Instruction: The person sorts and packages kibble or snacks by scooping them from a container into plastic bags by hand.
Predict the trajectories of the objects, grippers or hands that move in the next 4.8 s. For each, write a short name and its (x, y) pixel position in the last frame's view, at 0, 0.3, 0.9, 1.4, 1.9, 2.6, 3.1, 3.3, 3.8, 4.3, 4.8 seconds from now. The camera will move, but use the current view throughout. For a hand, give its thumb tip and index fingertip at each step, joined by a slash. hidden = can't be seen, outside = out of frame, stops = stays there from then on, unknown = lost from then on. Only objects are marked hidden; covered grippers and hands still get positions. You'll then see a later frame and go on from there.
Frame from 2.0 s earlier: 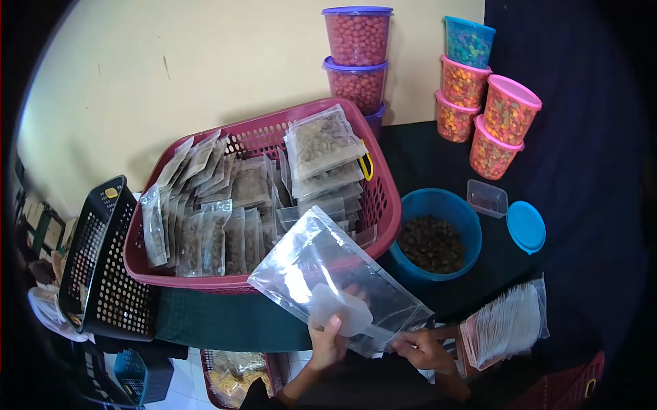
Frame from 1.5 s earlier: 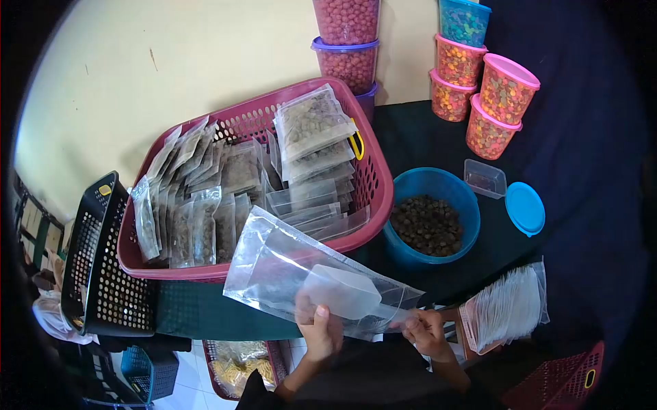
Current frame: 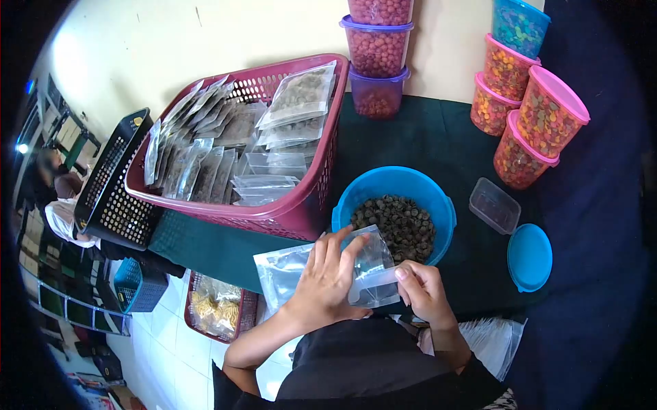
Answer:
clear plastic zip bag: (313, 272) (341, 280) (339, 295) (338, 285) (325, 275) (326, 280) (327, 264) (330, 257) (332, 261) (342, 248) (327, 250)
translucent plastic scoop: (364, 281) (412, 245) (401, 198) (386, 192) (378, 206) (384, 239) (381, 218) (382, 215) (404, 200) (372, 219) (400, 180)
left hand: (366, 310)/(366, 235) (355, 313)/(324, 249) (343, 325)/(331, 266) (327, 313)/(346, 258) (306, 304)/(340, 250) (307, 307)/(338, 253) (329, 302)/(317, 226) (342, 291)/(315, 231) (366, 272)/(331, 216) (383, 258)/(351, 201) (334, 281)/(326, 219)
right hand: (399, 270)/(396, 287) (488, 235)/(468, 247) (421, 211)/(414, 195) (402, 197)/(398, 183) (396, 215)/(391, 202) (400, 250)/(397, 240) (399, 215)/(400, 216) (403, 205)/(400, 207) (419, 179)/(421, 184) (391, 210)/(381, 208) (434, 176)/(429, 173)

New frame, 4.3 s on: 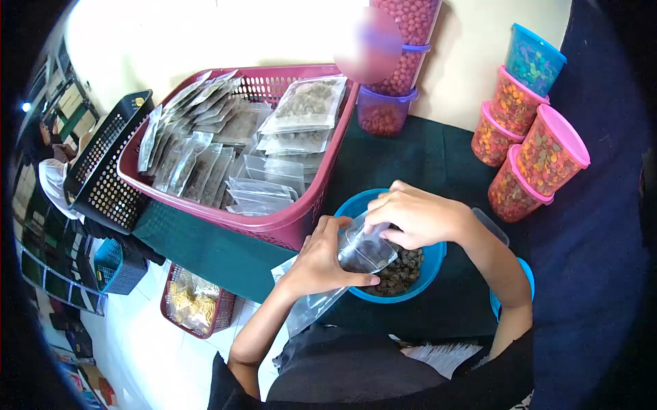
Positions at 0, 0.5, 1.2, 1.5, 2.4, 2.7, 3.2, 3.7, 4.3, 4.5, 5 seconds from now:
clear plastic zip bag: (334, 269) (318, 268) (328, 284) (329, 284) (341, 265) (307, 277) (345, 252) (330, 288) (335, 289) (334, 289) (327, 281)
translucent plastic scoop: (368, 244) (399, 208) (377, 231) (380, 247) (357, 252) (364, 259) (377, 246) (375, 241) (384, 270) (376, 271) (387, 238)
left hand: (373, 283)/(347, 222) (321, 300)/(319, 237) (318, 316)/(336, 253) (318, 316)/(335, 251) (355, 294)/(349, 226) (358, 281)/(362, 223) (360, 278)/(347, 214) (317, 321)/(329, 252) (320, 320)/(342, 257) (320, 321)/(341, 257) (332, 315)/(321, 249)
right hand: (388, 237)/(378, 234) (433, 208)/(429, 204) (396, 243)/(393, 238) (402, 260)/(397, 251) (388, 279)/(379, 268) (376, 283)/(370, 273) (399, 257)/(408, 243) (396, 249)/(394, 236) (396, 275)/(400, 273) (387, 271)/(391, 274) (400, 230)/(402, 237)

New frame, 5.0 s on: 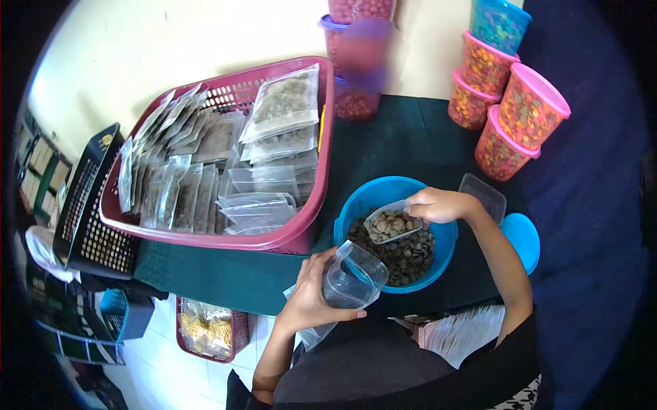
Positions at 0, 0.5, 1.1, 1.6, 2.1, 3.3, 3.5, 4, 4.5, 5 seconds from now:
clear plastic zip bag: (349, 281) (358, 286) (359, 290) (350, 288) (346, 286) (362, 298) (359, 297) (374, 295) (394, 268) (330, 302)
translucent plastic scoop: (394, 222) (356, 271) (393, 210) (376, 240) (391, 245) (396, 253) (407, 215) (377, 231) stops
left hand: (362, 314)/(334, 249) (384, 311)/(344, 249) (362, 326)/(349, 259) (348, 322)/(349, 257) (339, 317)/(349, 253) (378, 325)/(347, 260) (376, 329)/(337, 270) (402, 330)/(334, 274) (318, 314)/(299, 293) (274, 328)/(279, 312)
right hand: (406, 212)/(408, 219) (383, 266)/(382, 260) (416, 208)/(409, 196) (389, 240)/(391, 233) (403, 236)/(407, 241) (408, 238)/(418, 242) (429, 206)/(439, 207) (365, 331)/(376, 279) (421, 275)/(421, 239) (407, 297)/(380, 262)

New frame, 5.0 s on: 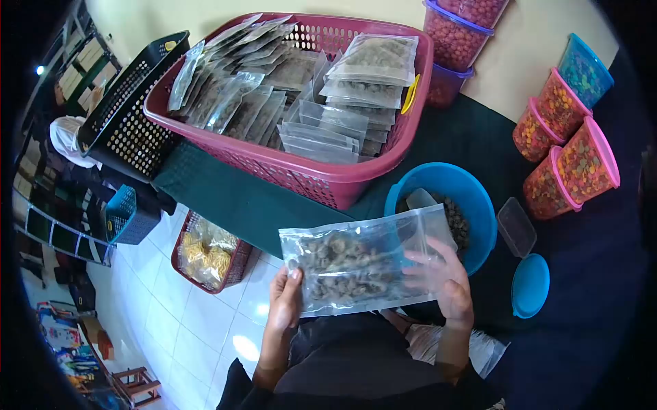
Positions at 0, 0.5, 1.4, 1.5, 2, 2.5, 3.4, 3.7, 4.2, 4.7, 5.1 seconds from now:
clear plastic zip bag: (368, 261) (295, 253) (311, 262) (279, 258) (278, 279) (287, 285) (279, 244) (279, 258) (305, 256) (306, 272) (325, 200)
left hand: (295, 271)/(305, 257) (239, 246)/(249, 232) (205, 255)/(267, 245) (214, 242)/(266, 227) (209, 241)/(260, 213) (225, 265)/(260, 218) (209, 230)/(249, 203) (223, 205)/(265, 200) (270, 222)/(297, 227) (270, 230)/(294, 231) (236, 228)/(280, 228)
right hand: (450, 281)/(428, 239) (356, 269)/(365, 248) (326, 255)/(325, 250) (335, 254)/(333, 248) (337, 258)/(329, 254) (338, 256)/(329, 252) (336, 244)/(330, 237) (348, 257)/(341, 251) (350, 266)/(347, 253) (345, 260)/(338, 244) (424, 246)/(416, 224)

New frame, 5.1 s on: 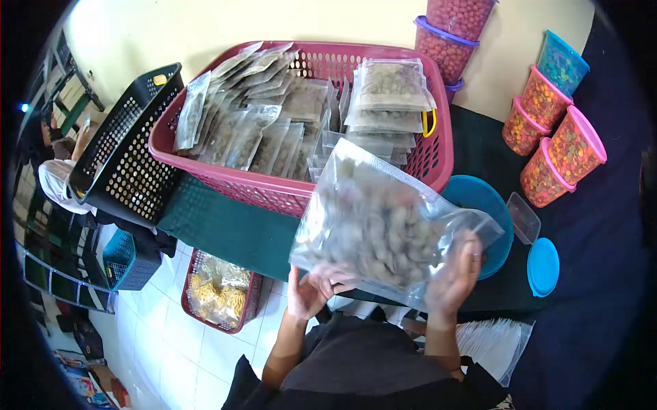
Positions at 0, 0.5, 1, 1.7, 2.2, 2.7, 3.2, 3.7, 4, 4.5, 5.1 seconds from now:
clear plastic zip bag: (382, 228) (344, 287) (349, 297) (351, 297) (345, 283) (361, 290) stops
left hand: (287, 269)/(333, 261) (360, 380)/(288, 243) (365, 368)/(288, 232) (369, 359)/(295, 241) (318, 359)/(282, 283) (326, 294)/(329, 282) (300, 293)/(285, 255) (301, 293)/(285, 279) (304, 285)/(292, 265) (302, 282)/(288, 262) (311, 275)/(305, 276)
right hand: (475, 250)/(466, 234) (404, 267)/(395, 262) (379, 275)/(370, 271) (377, 279)/(369, 275) (395, 277)/(388, 272) (409, 286)/(404, 281) (414, 287)/(407, 281) stops

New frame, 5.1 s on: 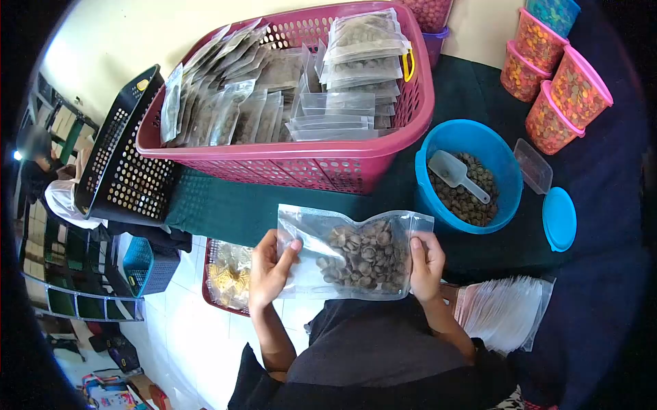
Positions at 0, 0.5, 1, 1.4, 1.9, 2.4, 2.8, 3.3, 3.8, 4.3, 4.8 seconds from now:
clear plastic zip bag: (354, 254) (372, 256) (341, 260) (355, 248) (374, 240) (373, 238) (373, 241) (376, 242) (374, 239) (357, 237) (335, 235)
left hand: (298, 242)/(294, 244) (338, 264)/(339, 241) (288, 252)/(299, 239) (307, 240)/(308, 239) (339, 244)/(327, 230) (323, 259)/(314, 258) (321, 247)/(331, 255) (336, 244)/(328, 253) (336, 242)/(322, 231) (335, 242)/(332, 223) (331, 256)/(319, 216)
right hand: (415, 242)/(408, 237) (412, 244)/(411, 234) (395, 239)/(391, 239) (404, 234)/(402, 234) (413, 236)/(412, 234) (416, 234)/(414, 234) (412, 234)/(411, 233) (410, 235)/(409, 235) (406, 230)/(404, 230) (368, 223)/(373, 217) (346, 217)/(354, 213)

